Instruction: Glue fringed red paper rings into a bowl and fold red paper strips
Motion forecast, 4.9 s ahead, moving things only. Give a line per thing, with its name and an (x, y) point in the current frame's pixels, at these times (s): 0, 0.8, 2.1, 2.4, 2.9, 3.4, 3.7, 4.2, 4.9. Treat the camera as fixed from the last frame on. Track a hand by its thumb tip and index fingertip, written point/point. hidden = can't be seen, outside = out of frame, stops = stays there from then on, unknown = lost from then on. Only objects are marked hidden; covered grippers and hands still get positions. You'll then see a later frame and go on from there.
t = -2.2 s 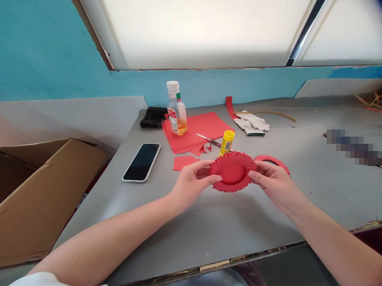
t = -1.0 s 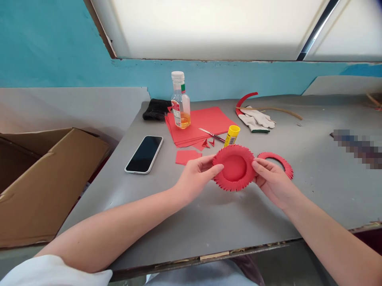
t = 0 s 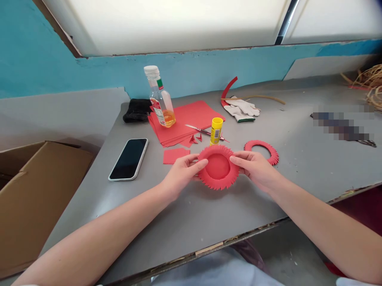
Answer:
red fringed paper bowl: (218, 167) (217, 172) (205, 161) (194, 156) (184, 151) (183, 152) (183, 152) (181, 156) (177, 148)
left hand: (209, 160)/(211, 158) (209, 159)/(210, 162) (199, 147)/(201, 155) (189, 140)/(191, 148) (179, 135)/(180, 143) (178, 133)/(180, 140) (179, 136)/(179, 144) (179, 137)/(176, 147) (173, 130)/(178, 136)
right hand: (231, 157)/(225, 155) (228, 162)/(224, 162) (215, 150)/(213, 153) (200, 142)/(202, 144) (189, 135)/(191, 136) (190, 137)/(190, 137) (190, 138)/(192, 140) (188, 142)/(188, 143) (188, 141)/(187, 143)

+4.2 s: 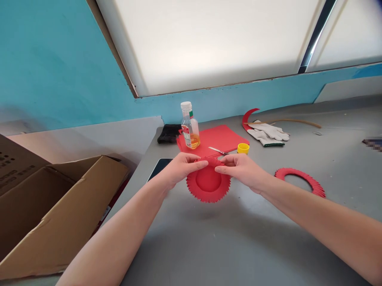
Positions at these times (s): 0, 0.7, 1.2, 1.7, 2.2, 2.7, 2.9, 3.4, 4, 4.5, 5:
red fringed paper bowl: (208, 180) (205, 172) (207, 168) (210, 172) (212, 181) (212, 179) (213, 159) (219, 158) (221, 158) (221, 158) (216, 150)
left hand: (208, 161)/(204, 170) (204, 155)/(206, 159) (206, 158)/(208, 159) (211, 169)/(211, 169) (212, 162)/(208, 171) (209, 167)/(208, 172) (206, 161)/(209, 155) (205, 169)/(216, 160) (202, 164)/(217, 160) (202, 165)/(217, 161) (193, 156)/(200, 146)
right hand: (216, 166)/(215, 166) (216, 165)/(214, 167) (218, 165)/(215, 163) (218, 169)/(216, 169) (219, 165)/(220, 171) (221, 165)/(222, 170) (225, 165)/(222, 160) (237, 158)/(225, 161) (241, 156)/(224, 161) (240, 158)/(225, 163) (236, 144)/(228, 145)

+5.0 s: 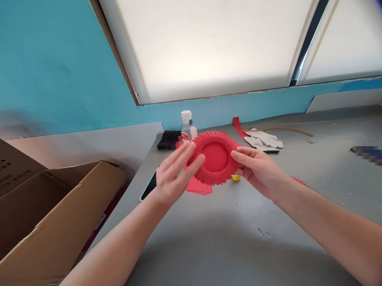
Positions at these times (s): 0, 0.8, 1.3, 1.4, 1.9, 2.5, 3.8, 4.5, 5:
red fringed paper bowl: (215, 157) (216, 156) (216, 157) (216, 156) (216, 157) (244, 214) (248, 215) stops
red fringed paper ring: (300, 182) (300, 182) (300, 182) (300, 182) (300, 182) (300, 182) (291, 208) (280, 205) (282, 204)
left hand: (194, 162)/(200, 153) (206, 160)/(207, 155) (207, 161)/(208, 154) (205, 161)/(206, 152) (197, 153)/(204, 153) (241, 201)/(244, 200) (273, 189)/(278, 177) (265, 176)/(266, 182) (259, 175)/(260, 184)
right hand: (233, 152)/(226, 153) (229, 154)/(225, 151) (229, 155)/(225, 152) (229, 158)/(225, 153) (238, 156)/(228, 152) (269, 202)/(260, 201) (287, 181)/(276, 179) (280, 179)/(272, 179) (280, 180)/(271, 186)

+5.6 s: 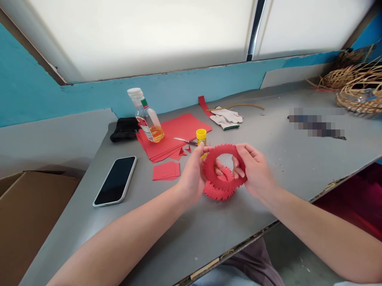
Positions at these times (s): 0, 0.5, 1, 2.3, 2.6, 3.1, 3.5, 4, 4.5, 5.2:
red fringed paper ring: (225, 166) (226, 177) (236, 162) (255, 139) (264, 131) stops
yellow glue stick: (201, 138) (201, 138) (201, 138) (201, 142) (203, 144) (230, 138) (230, 140) (222, 148) (221, 147) (231, 139)
yellow glue stick cap: (202, 156) (202, 156) hidden hidden (204, 154) (216, 146) (217, 148) (212, 156) (202, 163) (200, 154)
left hand: (206, 145)/(216, 154) (216, 152)/(214, 166) (207, 145)/(218, 155) (206, 153)/(202, 144) (206, 156)/(205, 148) (203, 153)/(197, 136) (202, 151)/(202, 145) (209, 156)/(206, 161) (208, 158)/(202, 161) (206, 156)/(203, 150)
right hand: (238, 147)/(235, 156) (227, 153)/(219, 160) (240, 145)/(234, 151) (252, 134)/(252, 141) (253, 130)/(250, 129) (229, 132)/(227, 134) (230, 131)/(228, 136) (222, 140)/(222, 143) (218, 144)/(217, 144) (232, 130)/(231, 134)

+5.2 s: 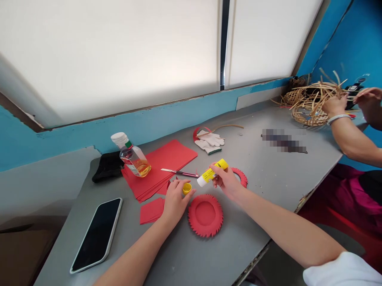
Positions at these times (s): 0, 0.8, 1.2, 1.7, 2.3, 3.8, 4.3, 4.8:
yellow glue stick: (213, 172) (209, 189) (209, 188) (218, 179) (221, 181) (222, 185) (229, 194) (229, 181)
left hand: (193, 189)/(190, 182) (211, 249)/(196, 198) (211, 230)/(197, 188) (217, 221)/(205, 182) (217, 221)/(204, 183) (216, 225)/(200, 182) (214, 221)/(199, 182) (213, 220)/(201, 182)
right hand: (212, 167)/(212, 168) (202, 191)/(207, 192) (204, 191)/(208, 190) (211, 183)/(216, 182) (214, 187)/(218, 185) (215, 193)/(216, 185) (224, 205)/(227, 197) (222, 190)/(226, 184)

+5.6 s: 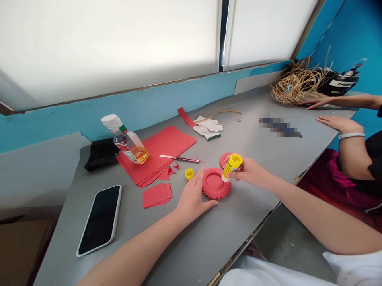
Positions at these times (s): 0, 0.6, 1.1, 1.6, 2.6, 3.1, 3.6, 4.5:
yellow glue stick: (232, 167) (229, 173) (231, 161) (219, 164) (213, 159) (208, 164) (212, 167) (216, 159)
right hand: (227, 176)/(225, 166) (225, 184)/(231, 177) (227, 172)/(225, 160) (216, 172)/(217, 167) (208, 168)/(212, 164) (204, 174)/(208, 169) (208, 176)/(211, 169) (210, 164)/(216, 160)

